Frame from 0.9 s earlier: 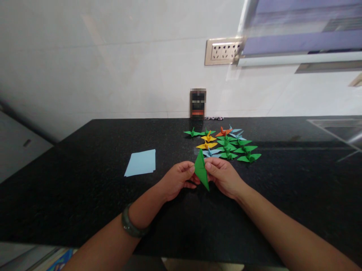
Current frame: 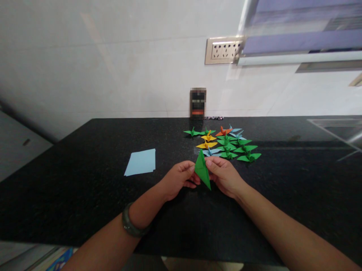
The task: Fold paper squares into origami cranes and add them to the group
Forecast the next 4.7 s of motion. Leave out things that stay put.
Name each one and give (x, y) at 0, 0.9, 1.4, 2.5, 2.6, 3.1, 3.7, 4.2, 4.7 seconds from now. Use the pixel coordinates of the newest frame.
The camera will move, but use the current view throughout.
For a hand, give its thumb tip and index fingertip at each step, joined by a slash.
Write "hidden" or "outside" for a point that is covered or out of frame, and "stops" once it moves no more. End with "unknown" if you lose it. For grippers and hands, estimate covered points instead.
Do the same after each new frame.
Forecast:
green origami paper: (203, 170) (199, 168) (203, 171) (202, 170) (200, 169) (208, 181) (206, 183) (206, 178) (200, 164)
left hand: (199, 166)/(198, 173) (197, 165)/(196, 172) (199, 168)/(197, 174) (197, 165)/(201, 170) (195, 164)/(200, 168) (207, 182)/(206, 180) (206, 181)/(203, 180) (204, 170)/(199, 180) (198, 165)/(195, 171)
right hand: (206, 162)/(201, 164) (202, 169)/(197, 163) (201, 172)/(198, 166) (208, 156)/(203, 163) (205, 160)/(203, 168) (200, 179)/(204, 176) (200, 179)/(200, 178) (203, 173)/(199, 166) (199, 167)/(205, 167)

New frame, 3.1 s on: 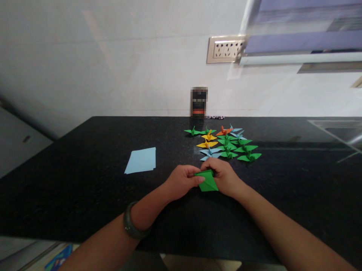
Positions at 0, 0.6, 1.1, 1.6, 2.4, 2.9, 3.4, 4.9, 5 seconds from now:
green origami paper: (208, 181) (206, 182) (206, 177) (200, 163) (202, 170) (204, 168) (198, 159) (198, 168) (199, 168)
left hand: (207, 181)/(206, 180) (206, 181)/(203, 179) (204, 170)/(199, 179) (198, 165)/(195, 170) (201, 168)/(196, 172) (205, 174)/(199, 183) (200, 165)/(197, 171) (196, 162)/(197, 165) (196, 162)/(197, 166)
right hand: (200, 178)/(203, 175) (200, 178)/(200, 177) (203, 172)/(199, 165) (199, 167)/(205, 167) (199, 170)/(203, 173) (201, 165)/(205, 170) (201, 167)/(206, 175) (204, 165)/(205, 167) (204, 165)/(202, 164)

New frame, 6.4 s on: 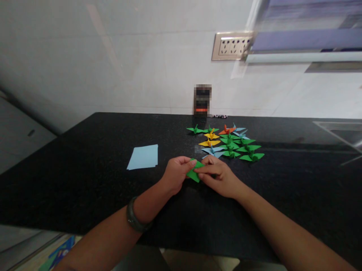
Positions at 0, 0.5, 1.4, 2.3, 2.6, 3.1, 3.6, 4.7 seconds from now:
green origami paper: (195, 171) (196, 169) (196, 164) (198, 162) stops
left hand: (199, 162)/(195, 165) (197, 159)/(195, 163) (197, 159)/(194, 163) (199, 160)/(199, 161) (203, 165)/(203, 165) (203, 169)/(204, 168) (203, 167)/(202, 170) (198, 161)/(193, 172)
right hand: (201, 173)/(196, 174) (199, 168)/(201, 173) (201, 176)/(198, 168) (204, 160)/(203, 165) (204, 160)/(203, 165) (206, 157)/(205, 161) (203, 159)/(207, 165) (202, 163)/(204, 168)

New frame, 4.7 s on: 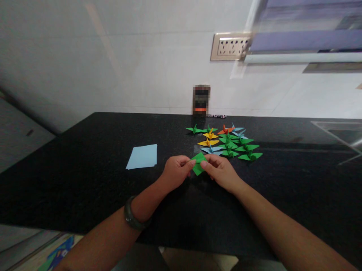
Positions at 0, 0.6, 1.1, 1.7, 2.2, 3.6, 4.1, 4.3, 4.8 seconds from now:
green origami paper: (198, 163) (196, 159) (197, 167) (194, 167) (194, 170) (199, 170) (198, 159) stops
left hand: (197, 160)/(192, 171) (192, 153)/(197, 157) (198, 161)/(199, 161) (195, 161)/(197, 160) (196, 160)/(197, 162) (201, 165)/(201, 168) (197, 161)/(201, 159) (199, 163)/(203, 161) (200, 162)/(202, 163)
right hand: (200, 163)/(202, 168) (201, 166)/(195, 160) (201, 164)/(201, 161) (203, 169)/(195, 169) (199, 169)/(196, 167) (204, 164)/(201, 160) (202, 166)/(199, 166) (204, 163)/(203, 167) (202, 163)/(201, 169)

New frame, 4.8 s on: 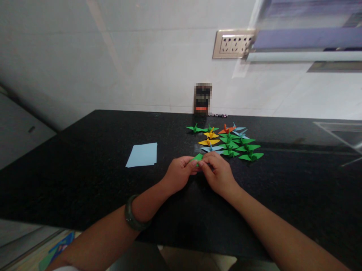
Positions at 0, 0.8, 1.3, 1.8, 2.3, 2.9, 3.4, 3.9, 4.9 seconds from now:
green origami paper: (198, 159) (199, 163) (194, 166) (197, 157) (196, 160) (196, 164) (196, 162) (198, 159) (197, 166)
left hand: (200, 161)/(202, 163) (199, 163)/(196, 166) (192, 152)/(191, 168) (200, 162)/(205, 159) (198, 161)/(202, 160) (197, 157)/(202, 164) (194, 155)/(199, 161) (198, 158)/(202, 161) (198, 159)/(200, 162)
right hand: (202, 162)/(201, 168) (193, 169)/(198, 172) (196, 162)/(197, 174) (203, 163)/(195, 152) (203, 161)/(201, 154) (200, 164)/(197, 162) (203, 162)/(195, 156) (205, 159)/(202, 159) (200, 160)/(201, 161)

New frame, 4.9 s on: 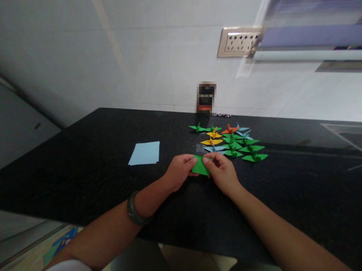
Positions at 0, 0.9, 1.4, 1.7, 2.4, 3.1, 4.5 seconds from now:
left hand: (201, 159)/(203, 162) (197, 155)/(199, 158) (195, 155)/(197, 158) (197, 157)/(200, 160) (200, 160)/(202, 161) (200, 160)/(200, 162) (204, 165)/(202, 167)
right hand: (203, 160)/(204, 160) (202, 165)/(196, 167) (201, 161)/(203, 164) (197, 167)/(201, 168) (202, 165)/(206, 168) (202, 166)/(205, 169) (204, 163)/(203, 166)

